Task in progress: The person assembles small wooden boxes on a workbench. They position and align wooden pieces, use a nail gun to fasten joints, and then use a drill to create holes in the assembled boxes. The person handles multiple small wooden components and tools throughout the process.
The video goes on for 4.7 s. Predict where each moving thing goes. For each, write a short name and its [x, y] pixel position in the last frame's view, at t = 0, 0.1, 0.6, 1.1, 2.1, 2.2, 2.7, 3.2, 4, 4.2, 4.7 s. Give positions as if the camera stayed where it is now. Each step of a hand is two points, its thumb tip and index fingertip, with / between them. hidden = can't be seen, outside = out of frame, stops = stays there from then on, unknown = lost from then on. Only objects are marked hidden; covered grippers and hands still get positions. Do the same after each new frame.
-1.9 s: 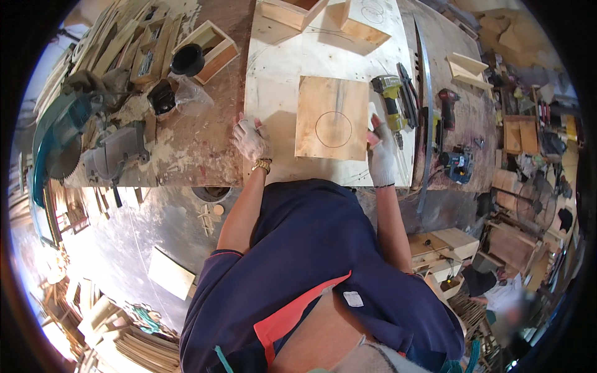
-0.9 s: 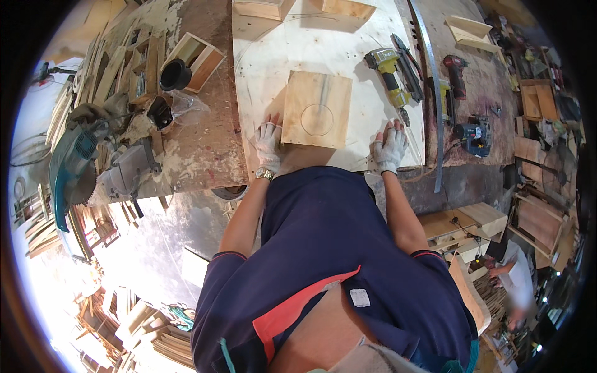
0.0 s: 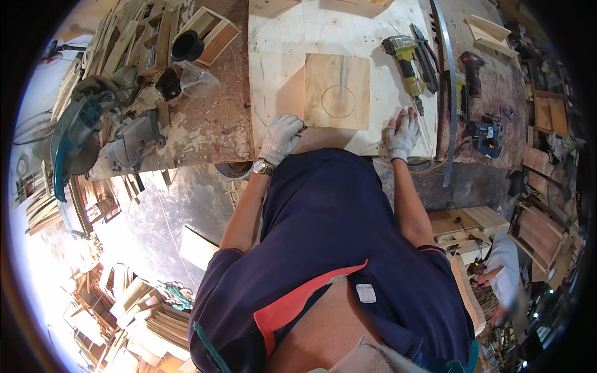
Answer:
left hand: [301, 133]/[299, 130] [300, 134]/[300, 130] [305, 131]/[298, 127] [297, 129]/[298, 126] [299, 131]/[313, 96] [298, 131]/[312, 96] [294, 130]/[313, 97] [304, 128]/[315, 95] [348, 83]/[341, 58] stops

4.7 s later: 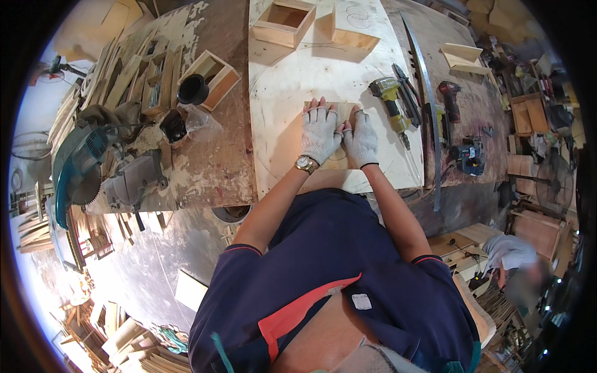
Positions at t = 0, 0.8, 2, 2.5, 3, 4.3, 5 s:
left hand: [340, 126]/[332, 105] [339, 126]/[330, 105] [337, 126]/[327, 110] [327, 121]/[316, 101] [314, 106]/[299, 98] [308, 108]/[302, 117] [309, 107]/[301, 116]
right hand: [347, 124]/[357, 109] [347, 124]/[358, 108] [344, 124]/[361, 109] [341, 123]/[355, 113] [347, 105]/[360, 87] [326, 143]/[327, 125] [327, 143]/[326, 123]

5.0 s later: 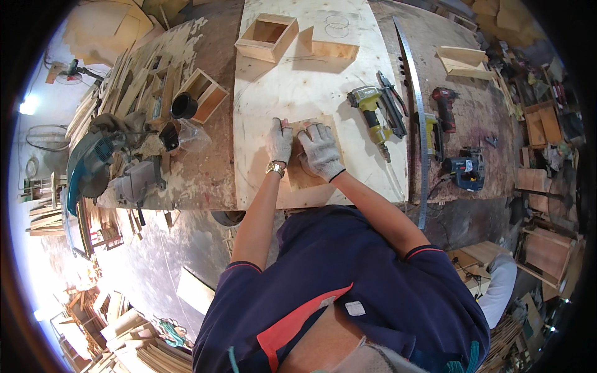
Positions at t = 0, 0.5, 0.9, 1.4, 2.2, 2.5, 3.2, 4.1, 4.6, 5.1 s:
wooden box with a single drawn circle: [312, 152] [312, 152] [311, 152] [304, 150] [381, 111] [350, 116] [319, 151] [311, 162] [298, 164] [293, 165]
left hand: [287, 121]/[281, 129] [287, 119]/[282, 129] [272, 121]/[271, 129] [283, 151]/[282, 150] [333, 48]/[327, 46] [312, 74]/[320, 80] [296, 141]/[278, 130] [314, 128]/[307, 127] [289, 125]/[281, 124] [288, 149]/[264, 130]
right hand: [302, 155]/[300, 136] [301, 155]/[300, 136] [321, 138]/[325, 127] [327, 164]/[341, 136] [399, 120]/[402, 117] [371, 125]/[377, 116] [341, 162]/[352, 145] [353, 166]/[353, 161] [327, 167]/[321, 167] [302, 171]/[300, 170]

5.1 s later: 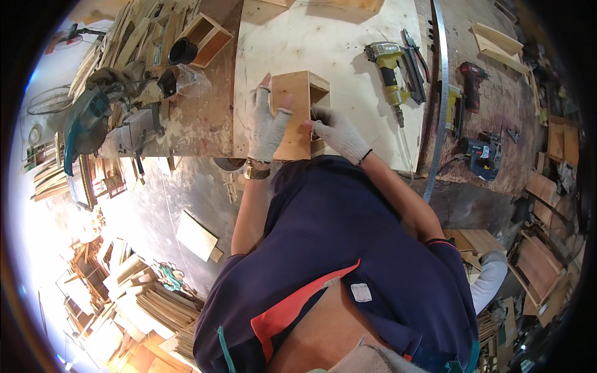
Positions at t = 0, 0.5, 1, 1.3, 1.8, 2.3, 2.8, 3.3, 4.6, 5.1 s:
wooden box with a single drawn circle: [297, 116] [293, 117] [294, 117] [293, 116] [299, 115] [301, 115] [301, 114] [298, 115] [296, 119] [299, 101]
left hand: [290, 99]/[266, 76] [284, 106]/[259, 82] [292, 105]/[264, 81] [304, 105]/[273, 80] [320, 108]/[289, 81] [318, 107]/[287, 79] [319, 107]/[287, 79] [307, 107]/[275, 80] [306, 111]/[273, 83] [314, 109]/[262, 75]
right hand: [304, 124]/[303, 122] [356, 113]/[354, 124] stops

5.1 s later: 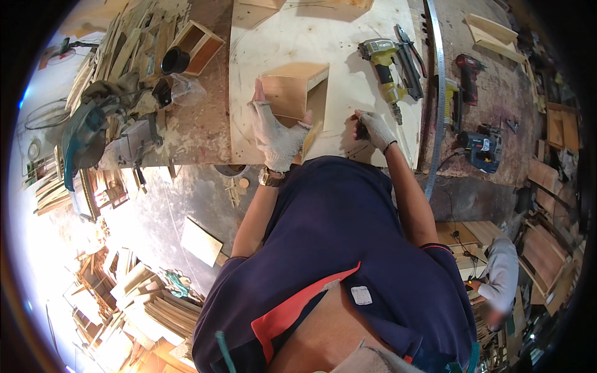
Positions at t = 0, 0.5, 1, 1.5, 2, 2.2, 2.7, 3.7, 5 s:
wooden box with a single drawn circle: [295, 104] [295, 98] [296, 97] [274, 103] [281, 107] [286, 103] [302, 99] [296, 92] [278, 86]
left hand: [310, 112]/[256, 81] [312, 134]/[257, 109] [311, 134]/[257, 108] [246, 118]/[237, 111] [245, 129]/[266, 113] [244, 120]/[261, 108] [287, 118]/[235, 98] [309, 117]/[276, 84] [260, 84]/[243, 61]

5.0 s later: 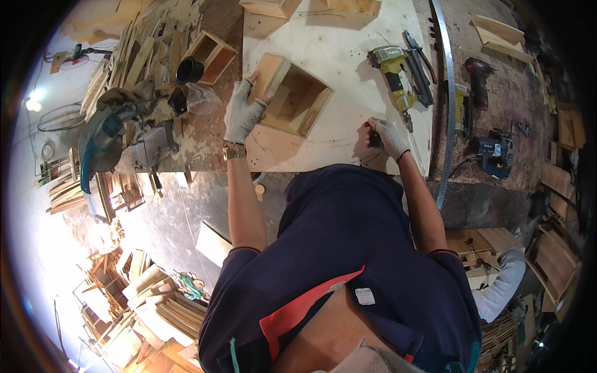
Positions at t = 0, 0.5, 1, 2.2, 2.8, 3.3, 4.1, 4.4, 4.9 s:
wooden box with a single drawn circle: [290, 96] [290, 95] [290, 95] [291, 94] [318, 126] stops
left hand: [272, 94]/[255, 71] [271, 95]/[256, 73] [272, 94]/[255, 71] [278, 103]/[261, 70] [309, 110]/[295, 95] stops
right hand: [370, 118]/[364, 126] [370, 117]/[364, 126] [369, 118]/[364, 126] [370, 117]/[364, 126] [388, 112]/[383, 125] [387, 113]/[383, 125] [384, 114]/[380, 127] [386, 114]/[384, 126] [390, 112]/[386, 123]

